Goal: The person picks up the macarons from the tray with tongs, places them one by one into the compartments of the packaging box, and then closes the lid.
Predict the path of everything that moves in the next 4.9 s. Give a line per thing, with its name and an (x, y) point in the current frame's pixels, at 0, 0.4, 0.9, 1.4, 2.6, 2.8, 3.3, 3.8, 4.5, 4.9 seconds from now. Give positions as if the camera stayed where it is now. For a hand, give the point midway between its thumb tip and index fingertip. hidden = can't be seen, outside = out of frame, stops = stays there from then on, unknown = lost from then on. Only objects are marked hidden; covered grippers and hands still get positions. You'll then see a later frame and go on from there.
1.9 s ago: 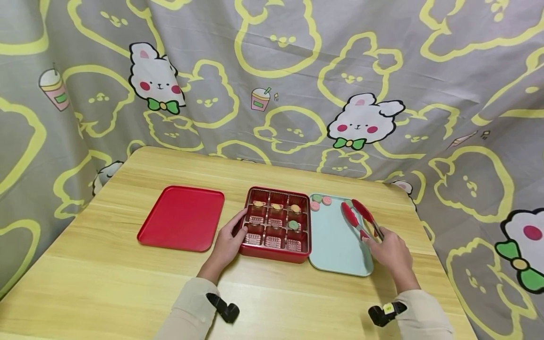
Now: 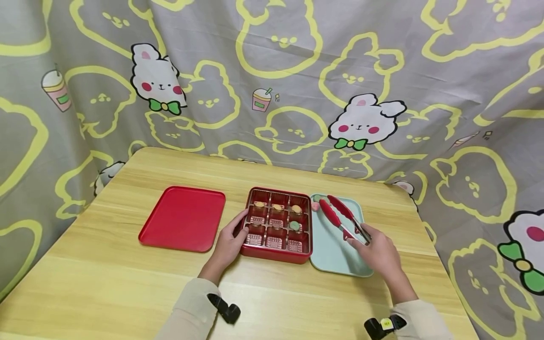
red-tipped metal tongs: (349, 225) (342, 227) (329, 230) (316, 232) (308, 234) (312, 232) (323, 230) (339, 225) (345, 222) (345, 220)
green macaron: (325, 198) (314, 199) (300, 206) (286, 209) (274, 221) stops
right hand: (358, 234) (351, 235) (338, 238) (325, 239) (317, 241) (320, 240) (331, 237) (346, 234) (353, 231) (354, 229)

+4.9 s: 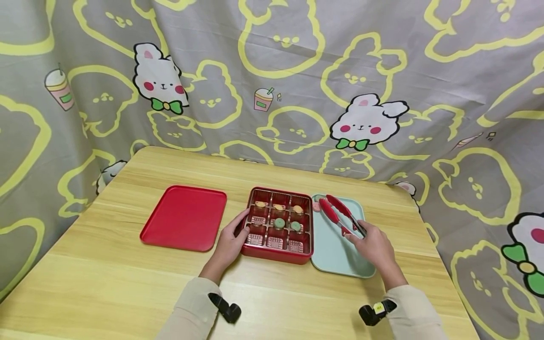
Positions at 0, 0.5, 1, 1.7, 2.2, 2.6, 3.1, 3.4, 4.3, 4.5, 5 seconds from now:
red-tipped metal tongs: (347, 221) (346, 220) (347, 217) (346, 213) (343, 205) (343, 206) (346, 205) (345, 205) (325, 214) (319, 214) (303, 219)
green macaron: (318, 198) (318, 198) (318, 198) (318, 198) (318, 198) (316, 198) (318, 192) (316, 189) (294, 198) (288, 200) (271, 204)
right hand: (355, 230) (355, 228) (355, 225) (355, 219) (350, 216) (349, 218) (353, 212) (353, 211) (335, 221) (328, 222) (312, 224)

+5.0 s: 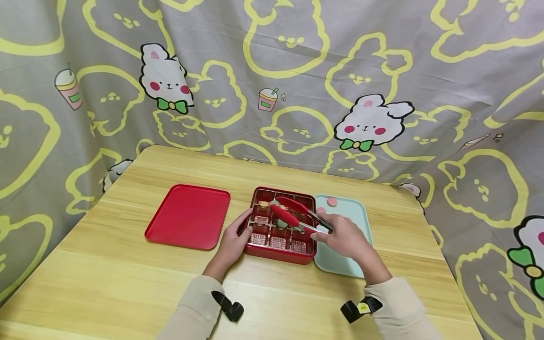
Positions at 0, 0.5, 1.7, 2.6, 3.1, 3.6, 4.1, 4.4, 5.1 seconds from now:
red-tipped metal tongs: (306, 219) (295, 229) (320, 223) (347, 224) (347, 227) (346, 230) (347, 231) (349, 233) (350, 241)
green macaron: (275, 204) (263, 216) (262, 220) stops
right hand: (315, 225) (304, 232) (330, 230) (356, 235) (358, 237) (356, 239) (356, 240) (359, 242) (361, 252)

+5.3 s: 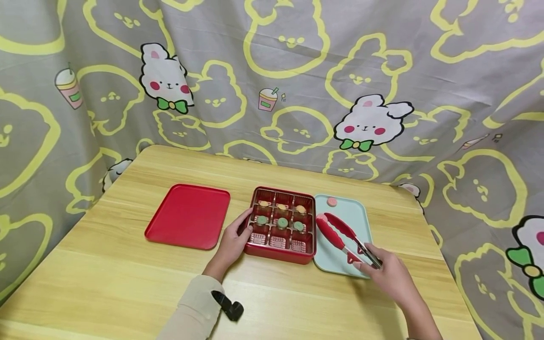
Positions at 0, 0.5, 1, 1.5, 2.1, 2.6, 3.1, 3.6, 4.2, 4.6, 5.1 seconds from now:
red-tipped metal tongs: (350, 244) (343, 256) (340, 262) (347, 248) (354, 233) (352, 228) (351, 222) (352, 222) (352, 226) (345, 233) (326, 248)
pink macaron: (321, 218) (311, 229) (299, 243) stops
pink macaron: (332, 201) (332, 201) (332, 201) (332, 201) (332, 201) (332, 201) (332, 201) (332, 200) (330, 201) (317, 205) (293, 223)
right hand: (362, 255) (355, 266) (351, 273) (357, 259) (364, 243) (362, 238) (360, 231) (360, 231) (362, 237) (354, 243) (336, 258)

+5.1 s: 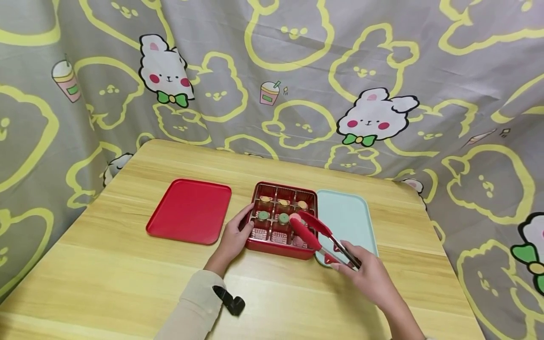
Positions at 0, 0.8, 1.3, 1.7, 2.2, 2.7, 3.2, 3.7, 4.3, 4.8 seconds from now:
red-tipped metal tongs: (328, 244) (326, 249) (354, 241) (377, 239) (394, 244) (400, 240) (403, 239) stops
pink macaron: (295, 219) (282, 237) stops
right hand: (338, 254) (335, 258) (359, 251) (382, 250) (401, 255) (402, 252) (408, 249) (409, 249) stops

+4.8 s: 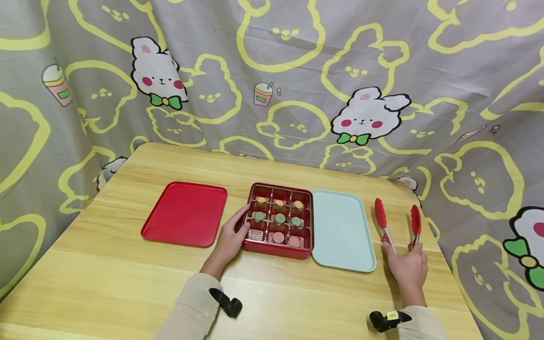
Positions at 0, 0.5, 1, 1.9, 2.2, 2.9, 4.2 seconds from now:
red square box lid: (185, 214) (185, 214) (185, 214) (185, 214) (187, 214) (187, 214) (190, 197)
left hand: (249, 214) (240, 208) (194, 201) (149, 205) (149, 208) (150, 213) (151, 193)
right hand: (408, 244) (378, 230) (320, 213) (226, 219) (204, 228) (203, 240) (213, 202)

